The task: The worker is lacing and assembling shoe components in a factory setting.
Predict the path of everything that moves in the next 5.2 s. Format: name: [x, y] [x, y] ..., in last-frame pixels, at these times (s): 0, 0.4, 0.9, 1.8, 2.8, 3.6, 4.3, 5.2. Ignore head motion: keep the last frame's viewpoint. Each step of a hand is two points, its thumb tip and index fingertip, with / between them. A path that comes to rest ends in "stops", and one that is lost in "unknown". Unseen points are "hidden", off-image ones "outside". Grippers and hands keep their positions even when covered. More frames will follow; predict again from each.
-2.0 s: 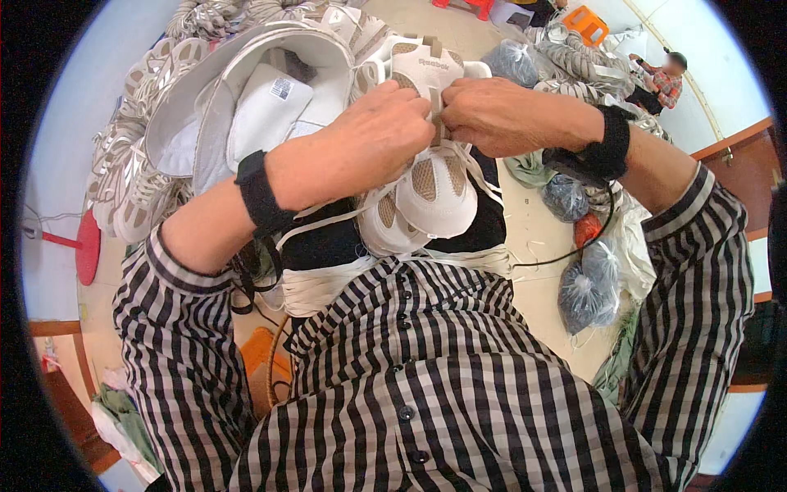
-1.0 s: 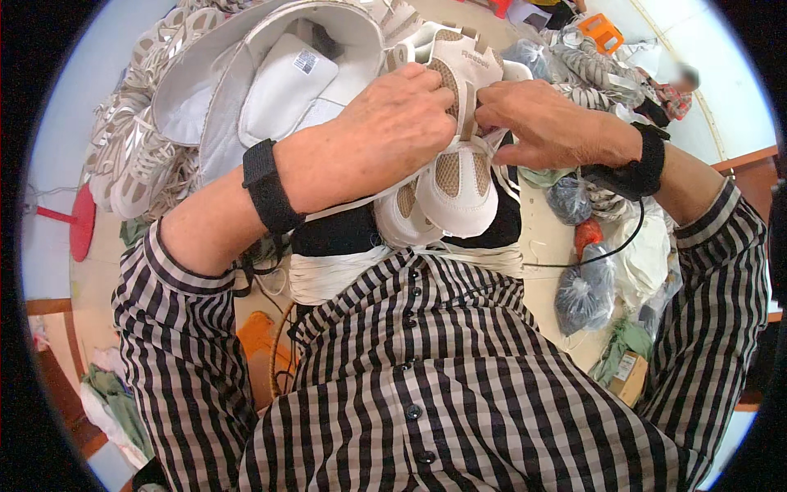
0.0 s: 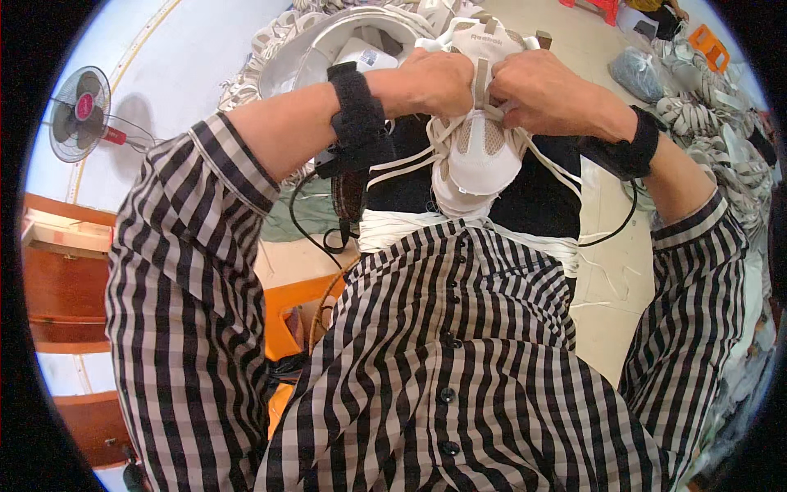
white and beige sneaker upper: [477, 111] [474, 112] [483, 120] [496, 125] [509, 119] [499, 111] [492, 115] [490, 105]
flat white shoelace: [477, 112] [477, 111] [499, 110] [500, 113] [506, 110] [496, 106] [487, 110] [478, 108]
left hand: [457, 100]/[452, 94] [460, 95]/[447, 90] [512, 55]/[501, 54] [521, 62]/[514, 54] [498, 38]/[499, 50] [493, 40]/[493, 40] [517, 13]/[522, 22] outside
right hand: [512, 112]/[506, 94] [510, 107]/[503, 94] [513, 118]/[514, 99] [527, 125]/[521, 102] [517, 28]/[523, 41] [499, 34]/[503, 47] [503, 44]/[501, 26] [521, 126]/[529, 119]

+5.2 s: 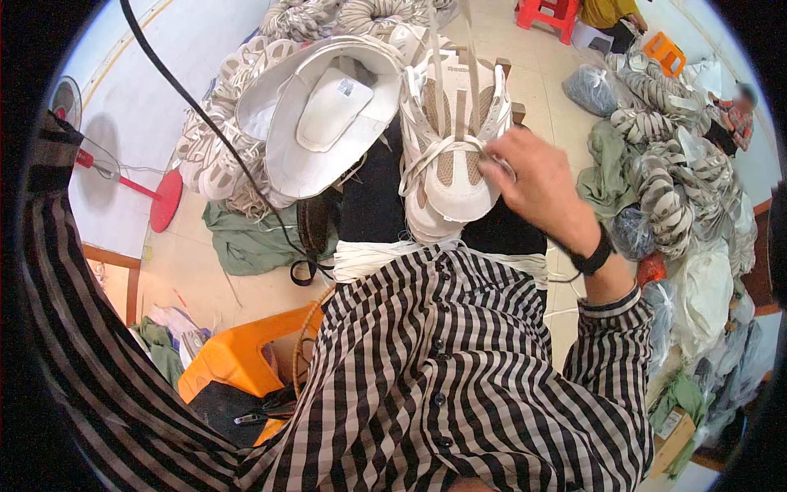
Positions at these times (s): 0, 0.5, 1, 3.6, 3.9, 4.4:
flat white shoelace: [457, 141] [452, 142] [449, 141] hidden [491, 78] [468, 128]
left hand: outside [486, 9]/[485, 4] [492, 13]/[495, 6] [426, 86]/[437, 79] [498, 97]/[500, 108] [196, 34]/[207, 32]
right hand: [493, 156]/[500, 149] [514, 178]/[520, 177] [520, 170]/[520, 154] unknown

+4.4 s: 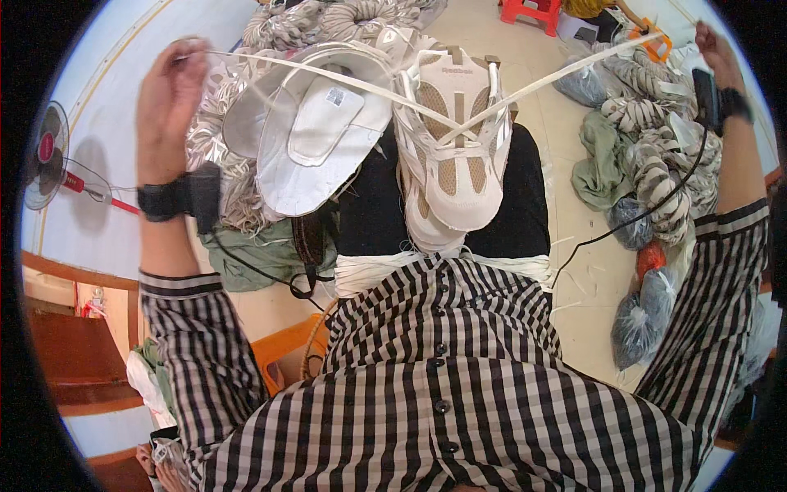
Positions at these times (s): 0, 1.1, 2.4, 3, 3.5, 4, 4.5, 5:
white and beige sneaker upper: [459, 138] [465, 108] [464, 136] stops
flat white shoelace: [461, 130] [431, 123] [459, 134] [459, 130] [458, 130] [461, 130] [462, 136] [462, 137]
left hand: [175, 51]/[186, 49] [450, 216]/[455, 195] [431, 166]/[440, 152] [429, 152]/[431, 147] [430, 159]/[437, 144] [444, 156]/[452, 146] [436, 162]/[439, 147] [431, 160]/[432, 154]

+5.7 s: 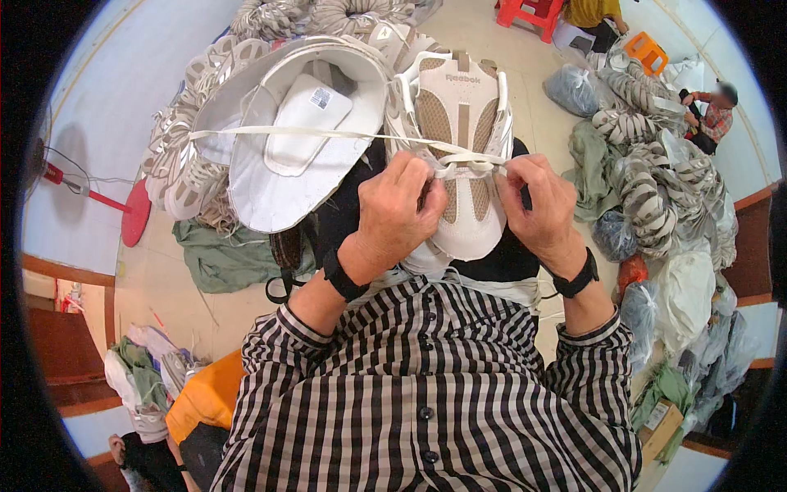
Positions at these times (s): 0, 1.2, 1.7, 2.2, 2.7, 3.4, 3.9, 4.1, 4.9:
flat white shoelace: [461, 155] [441, 149] [451, 141] [455, 148] [454, 155] [459, 160] [470, 152] [467, 146] [459, 148]
left hand: [429, 179]/[426, 179] [380, 140]/[382, 159] [362, 89]/[356, 96] [376, 125]/[388, 103] [424, 185]/[431, 171] [423, 168]/[419, 165] [419, 155]/[430, 147] [422, 158]/[431, 149] [407, 127]/[413, 116]
right hand: [498, 180]/[510, 165] [489, 180]/[493, 177] [487, 158]/[492, 143] [492, 161]/[495, 147] [478, 162]/[484, 152] [484, 154]/[474, 146] [536, 124]/[523, 119] [537, 80]/[529, 80] [489, 148]/[491, 136]

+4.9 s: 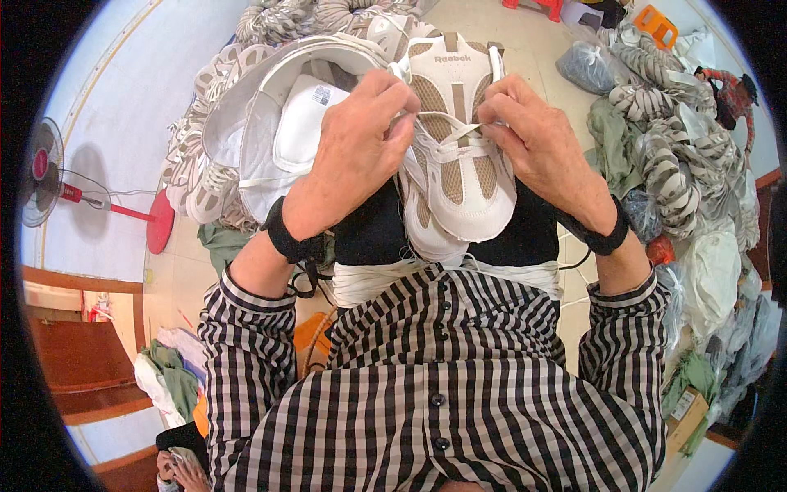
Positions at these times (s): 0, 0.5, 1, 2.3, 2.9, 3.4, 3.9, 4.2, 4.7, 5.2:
flat white shoelace: [460, 130] [459, 130] [455, 131] [460, 139] [457, 151] [459, 142] [455, 134] stops
left hand: [405, 115]/[410, 103] [387, 116]/[382, 121] [344, 140]/[338, 150] [97, 174]/[93, 168] [112, 288]/[113, 293] [121, 316]/[120, 320] [200, 240]/[205, 224] [365, 157]/[365, 149] [406, 137]/[408, 131] [413, 141]/[411, 133]
right hand: [491, 128]/[491, 116] [533, 112]/[530, 101] [550, 109]/[547, 103] [753, 242]/[755, 234] [763, 281]/[766, 274] [749, 232]/[751, 219] [527, 124]/[523, 115] [502, 127]/[503, 121] [504, 123]/[510, 118] [498, 114]/[499, 105]

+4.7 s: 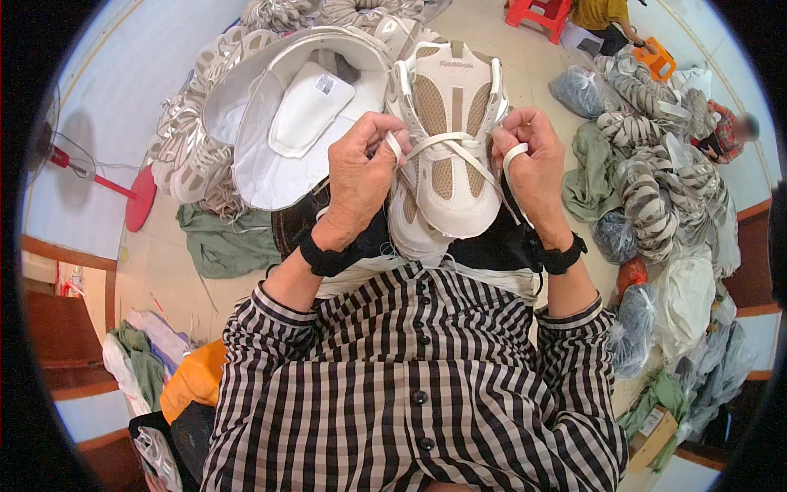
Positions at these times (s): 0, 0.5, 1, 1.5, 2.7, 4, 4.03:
white and beige sneaker upper: [456, 139] [454, 137] [455, 137] [455, 138] [458, 145] [465, 75] [465, 75]
flat white shoelace: [450, 139] [450, 138] [454, 140] [455, 140] [454, 146] [504, 255] [503, 250]
left hand: [403, 135]/[405, 130] [408, 140]/[407, 133] [409, 143]/[409, 138] [414, 148]/[432, 129] [414, 147]/[419, 133] [499, 385]/[518, 374] [490, 396]/[507, 388]
right hand: [497, 133]/[503, 129] [493, 123]/[495, 115] [496, 131]/[500, 127] [496, 130]/[500, 123] [504, 149]/[489, 132] [107, 236]/[117, 208] [103, 289]/[111, 265]

